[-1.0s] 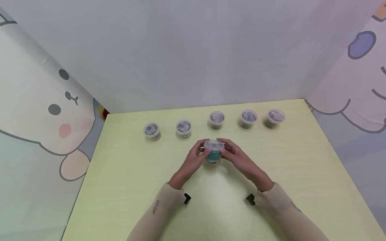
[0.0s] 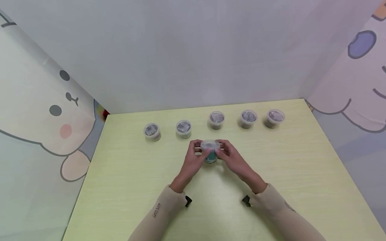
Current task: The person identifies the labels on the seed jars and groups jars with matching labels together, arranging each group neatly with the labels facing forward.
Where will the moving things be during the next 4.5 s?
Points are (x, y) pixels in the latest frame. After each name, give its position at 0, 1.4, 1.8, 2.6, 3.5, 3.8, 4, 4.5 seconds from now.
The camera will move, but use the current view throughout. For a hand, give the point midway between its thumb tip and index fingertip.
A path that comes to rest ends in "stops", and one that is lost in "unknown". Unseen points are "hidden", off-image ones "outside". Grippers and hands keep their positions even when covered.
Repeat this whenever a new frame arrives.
seed jar with green label: (210, 151) (210, 152) (210, 152) (208, 147) (206, 137) (205, 135) (204, 134) (203, 132)
left hand: (206, 146) (205, 145) (205, 145) (205, 144) (204, 137) (203, 135) (202, 133) (200, 132)
right hand: (216, 147) (216, 146) (217, 145) (213, 144) (210, 136) (208, 134) (208, 132) (205, 131)

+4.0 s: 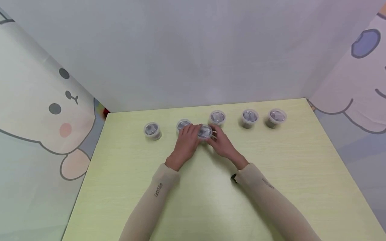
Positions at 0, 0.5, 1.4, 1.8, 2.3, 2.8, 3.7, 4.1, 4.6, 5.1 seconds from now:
seed jar with green label: (204, 134) (203, 132) (202, 128) stops
seed jar with red label: (218, 118) (218, 118) (218, 118) (218, 118) (218, 118) (218, 118) (220, 120) (222, 121) (223, 126) (221, 137)
left hand: (203, 133) (200, 131) (198, 128) (198, 127) (202, 127) (212, 123) (217, 119) (219, 119) (218, 121) (217, 131)
right hand: (208, 132) (206, 131) (204, 126) (204, 126) (211, 130) (225, 125) (224, 119) (226, 119) (229, 123) (227, 132)

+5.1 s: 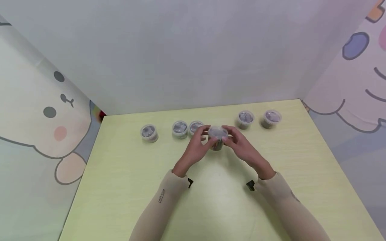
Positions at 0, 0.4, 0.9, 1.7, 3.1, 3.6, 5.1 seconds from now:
seed jar with red label: (217, 138) (214, 144) (208, 145) (207, 148) (201, 152) (198, 155) (189, 157)
left hand: (214, 132) (213, 139) (207, 140) (203, 143) (197, 148) (195, 150) (185, 153)
right hand: (223, 133) (221, 139) (217, 142) (214, 143) (207, 146) (203, 148) (192, 152)

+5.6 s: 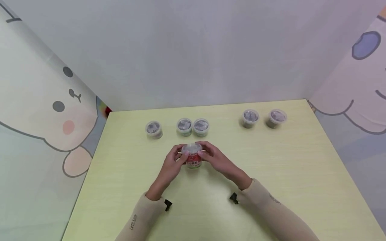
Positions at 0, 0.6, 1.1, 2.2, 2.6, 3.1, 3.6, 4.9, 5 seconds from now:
seed jar with red label: (192, 155) (176, 156) (155, 158) (148, 159) stops
left hand: (187, 150) (171, 154) (149, 159) (142, 160) (142, 159) (140, 154) (160, 155) (207, 150) (210, 149)
right hand: (196, 149) (178, 153) (156, 157) (148, 159) (150, 159) (172, 154) (195, 148) (231, 143) (233, 142)

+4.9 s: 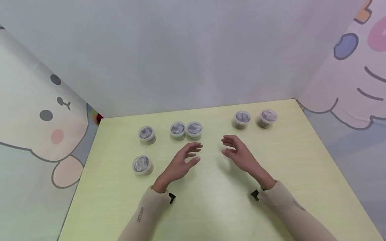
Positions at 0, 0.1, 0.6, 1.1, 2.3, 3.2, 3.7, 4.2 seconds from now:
left hand: (201, 153) (203, 152) (215, 145) (221, 141) (234, 127) (240, 120) (241, 120) (238, 125)
right hand: (224, 144) (227, 144) (236, 140) (244, 136) (252, 125) (249, 119) (249, 119) (245, 122)

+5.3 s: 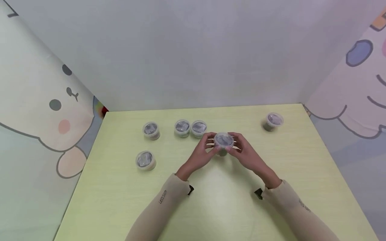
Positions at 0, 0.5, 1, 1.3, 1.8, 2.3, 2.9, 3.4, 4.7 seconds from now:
seed jar with purple label: (223, 143) (214, 150) (208, 151) (205, 149) stops
left hand: (219, 141) (210, 148) (205, 149) (202, 148) (201, 148) (200, 147) (201, 144) stops
right hand: (228, 141) (219, 148) (213, 149) (211, 148) (209, 146) (211, 145) stops

